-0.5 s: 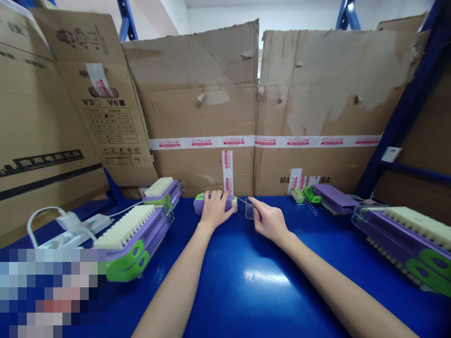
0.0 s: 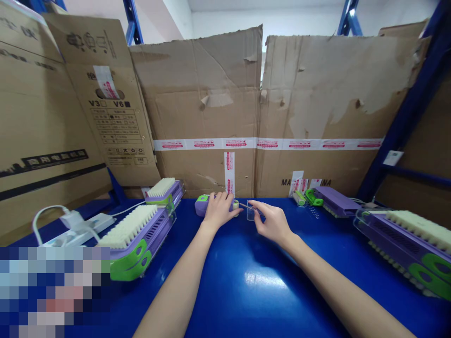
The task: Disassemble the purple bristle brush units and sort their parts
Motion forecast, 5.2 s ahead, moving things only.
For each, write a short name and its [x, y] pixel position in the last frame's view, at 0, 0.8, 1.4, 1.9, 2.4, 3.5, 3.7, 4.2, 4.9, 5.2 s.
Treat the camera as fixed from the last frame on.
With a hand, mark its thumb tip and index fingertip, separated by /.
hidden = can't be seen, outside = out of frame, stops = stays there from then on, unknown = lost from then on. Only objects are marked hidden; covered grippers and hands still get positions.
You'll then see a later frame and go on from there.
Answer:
small screwdriver: [247, 207] [246, 208] [245, 210] [245, 210] [275, 205] [271, 206] [270, 206] [271, 207] hidden hidden
small green brush with cream bristles: [235, 204] [235, 205] [235, 206] [236, 205] [239, 205] [242, 199] [247, 198] [254, 207] stops
left hand: [241, 209]/[232, 200] [238, 206]/[236, 198] [237, 204]/[235, 198] [238, 204]/[232, 198] [240, 206]/[231, 200] [241, 204]/[236, 200] [243, 203]/[243, 195] [247, 210]/[252, 203] [249, 215]/[249, 209] [254, 222]/[252, 210]
right hand: [257, 212]/[248, 202] [253, 215]/[246, 205] [250, 217]/[245, 205] [249, 218]/[244, 205] [277, 208]/[276, 199] [274, 210]/[274, 204] [274, 211]/[273, 206] [273, 211]/[272, 205] [257, 211]/[252, 205] [259, 210]/[254, 210]

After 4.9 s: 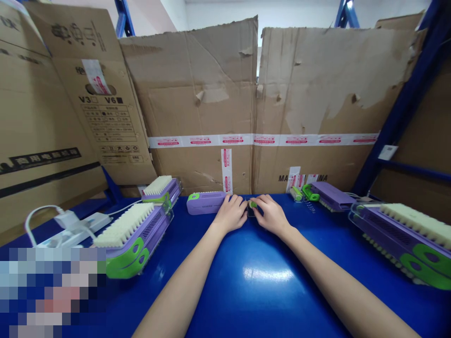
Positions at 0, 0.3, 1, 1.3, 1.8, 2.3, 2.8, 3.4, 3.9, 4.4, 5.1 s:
purple bristle brush body: [206, 203] [206, 203] [205, 203] [207, 202] [207, 203] [207, 203] [212, 201] [239, 203] stops
clear plastic cover: [251, 210] [251, 211] [261, 203] [284, 202] [291, 204] [299, 207] [308, 209] stops
small green brush with cream bristles: [252, 204] [251, 204] [258, 200] [283, 199] [298, 201] [301, 201] [305, 205] stops
green plastic handle with holes: [194, 196] [194, 196] [194, 196] [191, 197] [191, 197] [191, 198] [207, 196] [226, 195] [226, 198] [226, 201] [230, 213]
left hand: [247, 212]/[246, 206] [251, 218]/[249, 207] [240, 204]/[232, 194] [227, 196]/[219, 192] [227, 196]/[218, 192] [226, 195]/[217, 192] [217, 192]/[209, 192] [236, 206]/[230, 191] [229, 210]/[230, 194] [230, 201]/[231, 194] [235, 211]/[236, 197]
right hand: [254, 207]/[249, 202] [256, 206]/[251, 206] [258, 201]/[258, 203] [284, 200]/[285, 201] [298, 204]/[302, 203] [303, 203]/[306, 203] [274, 197]/[276, 195] [258, 210]/[254, 192] [251, 213]/[248, 192] [251, 211]/[247, 193] [258, 207]/[247, 195]

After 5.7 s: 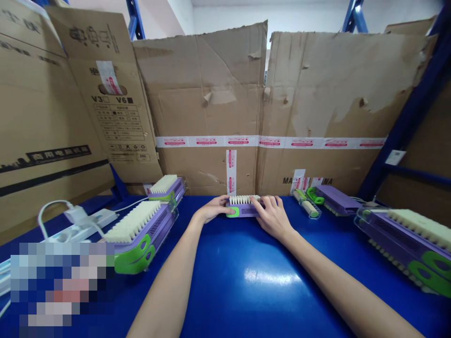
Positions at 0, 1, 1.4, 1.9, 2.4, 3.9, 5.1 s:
purple bristle brush body: [244, 207] [245, 206] [248, 207] [247, 206] [250, 204] [248, 203] [255, 203]
green plastic handle with holes: [233, 212] [237, 213] [228, 205] [223, 203] [225, 207] [221, 197] [248, 196]
left hand: [236, 214]/[238, 198] [237, 216]/[238, 204] [229, 206]/[228, 196] [229, 208]/[227, 201] [232, 206]/[229, 205] [220, 188]/[221, 196] [247, 203]/[244, 195]
right hand: [258, 211]/[251, 197] [259, 210]/[249, 194] [264, 211]/[254, 193] [262, 213]/[254, 194] [264, 213]/[256, 192] [253, 214]/[252, 196] [249, 208]/[250, 203]

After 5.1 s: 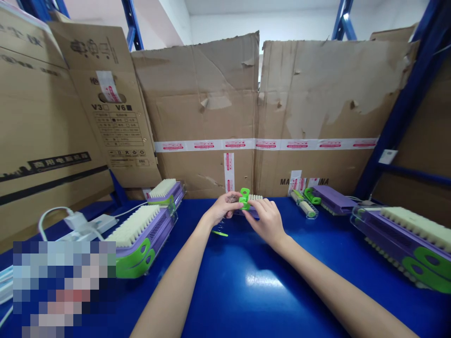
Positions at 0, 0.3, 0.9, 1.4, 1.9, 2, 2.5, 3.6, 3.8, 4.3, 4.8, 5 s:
purple bristle brush body: [252, 205] [252, 205] [249, 205] [249, 206] [247, 205] [247, 205] [247, 205] [239, 205] stops
green plastic handle with holes: [245, 198] [244, 198] [274, 186] [314, 193] [316, 203] [317, 202] [317, 203] [323, 207] stops
thin green plastic piece: [221, 233] [221, 233] [221, 233] [221, 233] [221, 233] [221, 233] [221, 233] [221, 233] [221, 233] [236, 216] [247, 204] [251, 203]
small metal spring: [221, 224] [221, 224] hidden hidden hidden hidden hidden hidden hidden [208, 192] [215, 192] [218, 191]
left hand: [245, 205]/[242, 197] [250, 208]/[241, 202] [242, 208]/[237, 195] [242, 211]/[237, 198] [242, 210]/[234, 202] [242, 210]/[234, 202] [242, 211]/[234, 202] [241, 206]/[231, 197] [237, 198]/[229, 199] [212, 188]/[214, 191] [222, 189]/[217, 189] [227, 187]/[220, 190]
right hand: [246, 209]/[247, 204] [248, 210]/[246, 202] [278, 195]/[279, 194] [323, 200]/[324, 197] [324, 209]/[326, 206] [325, 210]/[327, 207] [325, 209]/[326, 205] [253, 218]/[247, 211] [251, 219]/[245, 211] [238, 224]/[238, 204] [246, 209]/[249, 199] [248, 207]/[252, 197]

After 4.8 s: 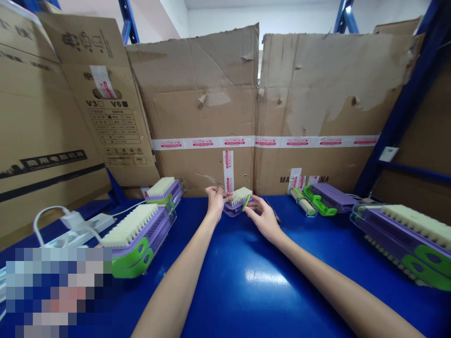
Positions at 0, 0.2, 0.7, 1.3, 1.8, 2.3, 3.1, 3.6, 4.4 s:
thin green plastic piece: [247, 203] [250, 201] [260, 200] [257, 205] [260, 202] [260, 204] [263, 206] [261, 205] [254, 208]
left hand: [221, 187]/[216, 188] [226, 185]/[219, 188] [238, 196]/[233, 191] [230, 202]/[227, 189] [236, 203]/[232, 201] [236, 207]/[231, 202] [237, 203]/[234, 202] [232, 196]/[230, 202] [228, 189]/[222, 199]
right hand: [246, 207]/[249, 197] [248, 205]/[252, 196] [260, 199]/[263, 193] [256, 204]/[259, 197] [258, 202]/[260, 196] [258, 203]/[258, 199] [262, 202]/[260, 199] [260, 203]/[258, 199] [254, 204]/[253, 200]

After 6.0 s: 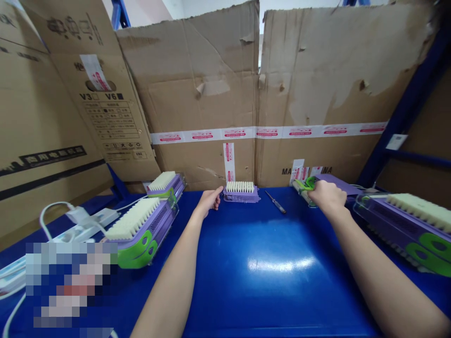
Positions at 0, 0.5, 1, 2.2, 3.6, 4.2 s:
small metal spring: hidden hidden [238, 194] [316, 180] [314, 184] hidden
left hand: [224, 186]/[219, 198] [224, 187]/[219, 198] [235, 193]/[231, 203] [233, 189]/[231, 198] [233, 190]/[231, 198] [226, 190]/[221, 188]
right hand: [311, 193]/[314, 191] [304, 188]/[309, 191] [248, 209]/[245, 199] [318, 186]/[315, 176] [315, 187]/[311, 181] [281, 191]/[276, 183]

